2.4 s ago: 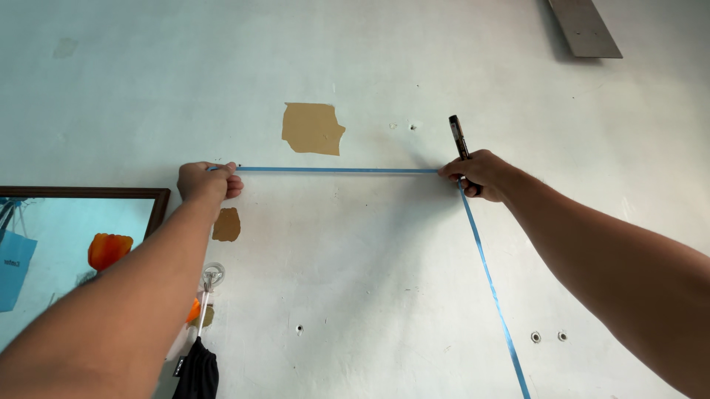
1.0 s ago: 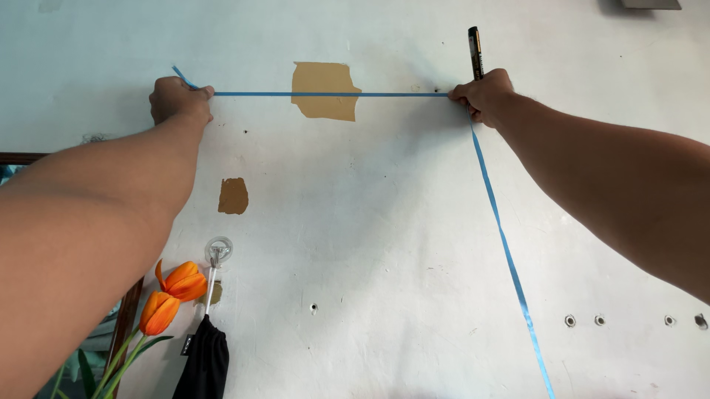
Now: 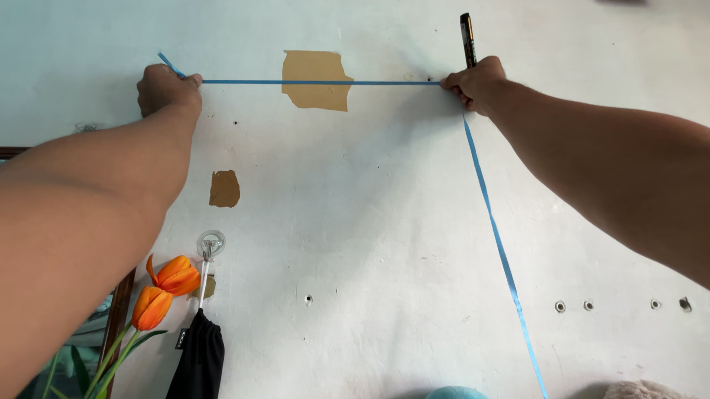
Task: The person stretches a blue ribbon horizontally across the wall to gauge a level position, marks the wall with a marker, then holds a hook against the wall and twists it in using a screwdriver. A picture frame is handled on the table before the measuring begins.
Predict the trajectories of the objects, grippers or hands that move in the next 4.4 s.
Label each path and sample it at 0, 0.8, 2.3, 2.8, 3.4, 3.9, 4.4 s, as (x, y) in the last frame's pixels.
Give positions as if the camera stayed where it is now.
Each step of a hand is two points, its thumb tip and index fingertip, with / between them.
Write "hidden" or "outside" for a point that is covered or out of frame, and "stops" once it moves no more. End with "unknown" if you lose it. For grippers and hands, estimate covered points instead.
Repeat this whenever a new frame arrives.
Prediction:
blue ribbon: (419, 83) (423, 82) (421, 159) (434, 142) (434, 160) (428, 166) (429, 167)
black marker: (469, 47) (470, 50) (475, 66) (449, 80) (478, 71) (456, 78) (453, 83)
black marker cap: hidden hidden (447, 73) (431, 81) (436, 95) (429, 97) (428, 96)
left hand: (195, 80)/(186, 90) (195, 74)/(179, 76) (423, 87)/(428, 77) (440, 76)/(443, 82) (436, 95)/(435, 93) (428, 101)/(425, 99) (428, 97)/(424, 97)
right hand: (442, 83)/(455, 85) (440, 81)/(458, 84) (472, 56)/(469, 61) (453, 58)/(463, 74) (474, 65)/(474, 69) (456, 81)/(457, 84) (450, 83)/(452, 86)

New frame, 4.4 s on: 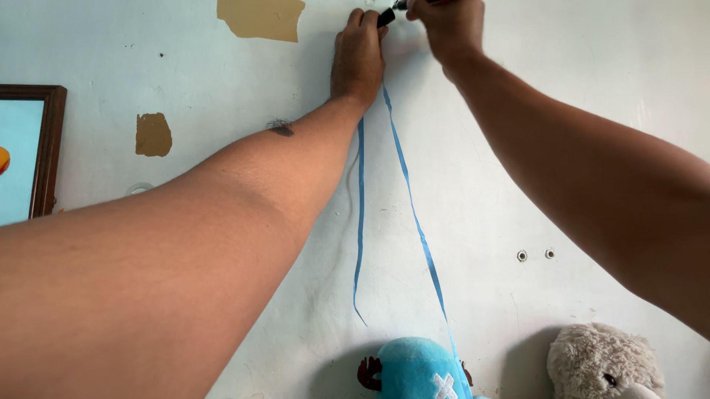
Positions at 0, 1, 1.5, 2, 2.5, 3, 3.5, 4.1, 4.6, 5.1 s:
blue ribbon: (388, 107) (389, 111) (388, 109) (387, 107) (387, 106) (386, 102) (386, 105) (386, 106) (386, 105) (379, 85)
black marker: (415, 2) hidden hidden outside outside outside outside outside outside outside
black marker cap: (385, 18) (385, 19) (384, 20) (383, 16) (384, 15) (381, 11) (379, 13) (379, 14) (379, 13) (376, 6)
left hand: (384, 18)/(381, 20) (384, 14)/outside (383, 16)/(382, 2) (383, 17)/(381, 17) (381, 23)/(378, 24) (377, 20)/(376, 22) (376, 24)/(374, 26) (376, 23)/(375, 23) (376, 21)/(374, 25) (384, 9)/(379, 16)

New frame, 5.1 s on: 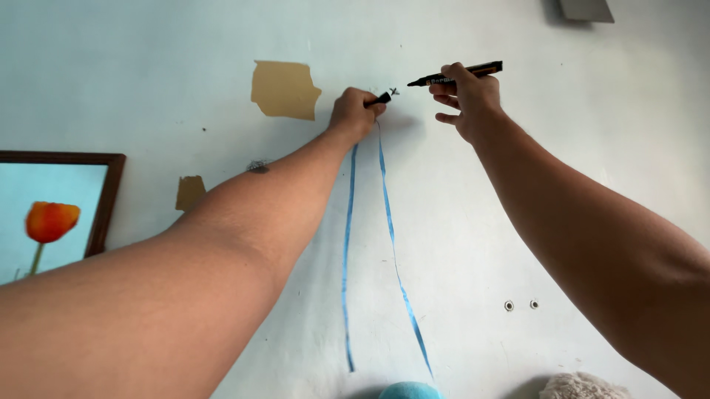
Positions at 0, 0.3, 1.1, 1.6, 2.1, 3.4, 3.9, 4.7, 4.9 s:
blue ribbon: (382, 157) (392, 147) (454, 237) hidden hidden hidden hidden hidden hidden
black marker: (457, 74) (463, 59) (574, 151) hidden hidden hidden hidden hidden hidden
black marker cap: (379, 101) (388, 91) (516, 196) hidden hidden hidden hidden hidden hidden
left hand: (386, 103)/(382, 107) (398, 94)/(396, 100) (466, 152)/(458, 169) outside unknown
right hand: (446, 71)/(445, 78) (448, 55)/(449, 62) (549, 130)/(543, 140) outside unknown

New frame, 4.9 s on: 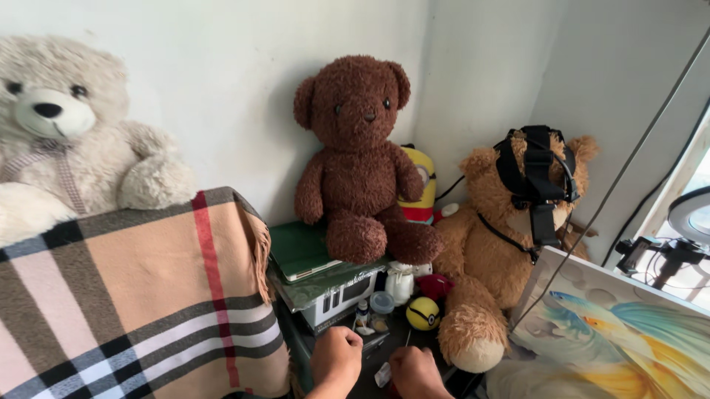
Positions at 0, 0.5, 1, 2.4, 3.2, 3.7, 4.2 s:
red-handled screwdriver: (406, 345) (415, 374) (419, 362) (329, 224) outside hidden hidden
left hand: (356, 340)/(357, 342) (376, 352)/(367, 342) (374, 335)/(381, 331) (305, 170)/(298, 196) unknown
right hand: (397, 363)/(393, 364) (408, 376)/(412, 372) (414, 375)/(416, 371) (332, 219)/(330, 222) unknown

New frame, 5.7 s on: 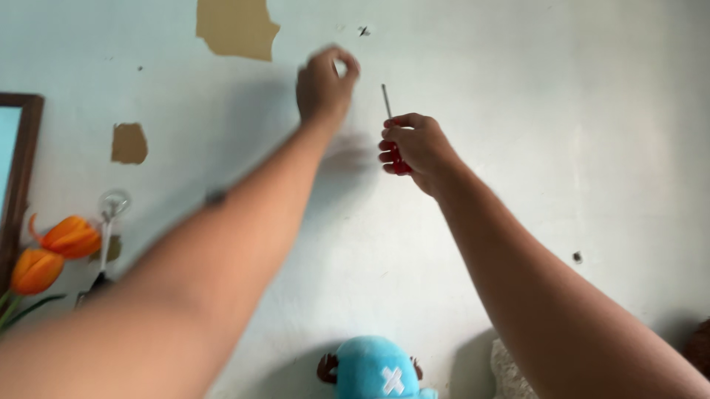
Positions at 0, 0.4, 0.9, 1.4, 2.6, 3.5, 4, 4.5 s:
red-handled screwdriver: (392, 131) (393, 126) (393, 129) (393, 115) (390, 29) (394, 16) hidden hidden
small metal screw: (335, 69) (366, 32) (364, 31) (363, 33) (361, 35) stops
left hand: (355, 63)/(352, 67) (364, 25)/(362, 28) (358, 26)/(360, 29) (359, 31)/(361, 33) (361, 23)/(361, 32) (357, 25)/(359, 35) unknown
right hand: (384, 131)/(382, 129) (388, 132)/(387, 127) (387, 133)/(387, 129) (382, 114)/(391, 110) (383, 44)/(385, 44) (411, 12)/(397, 11) (398, 31)/(388, 22) (406, 31)/(395, 19)

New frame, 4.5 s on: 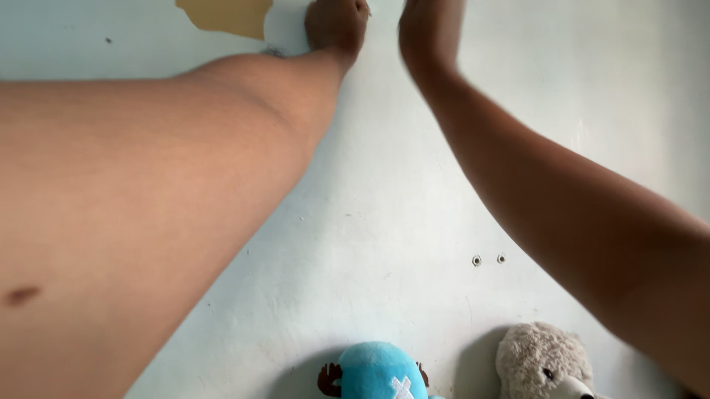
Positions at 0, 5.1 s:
right hand: (420, 7)/outside (402, 50)/(403, 5)

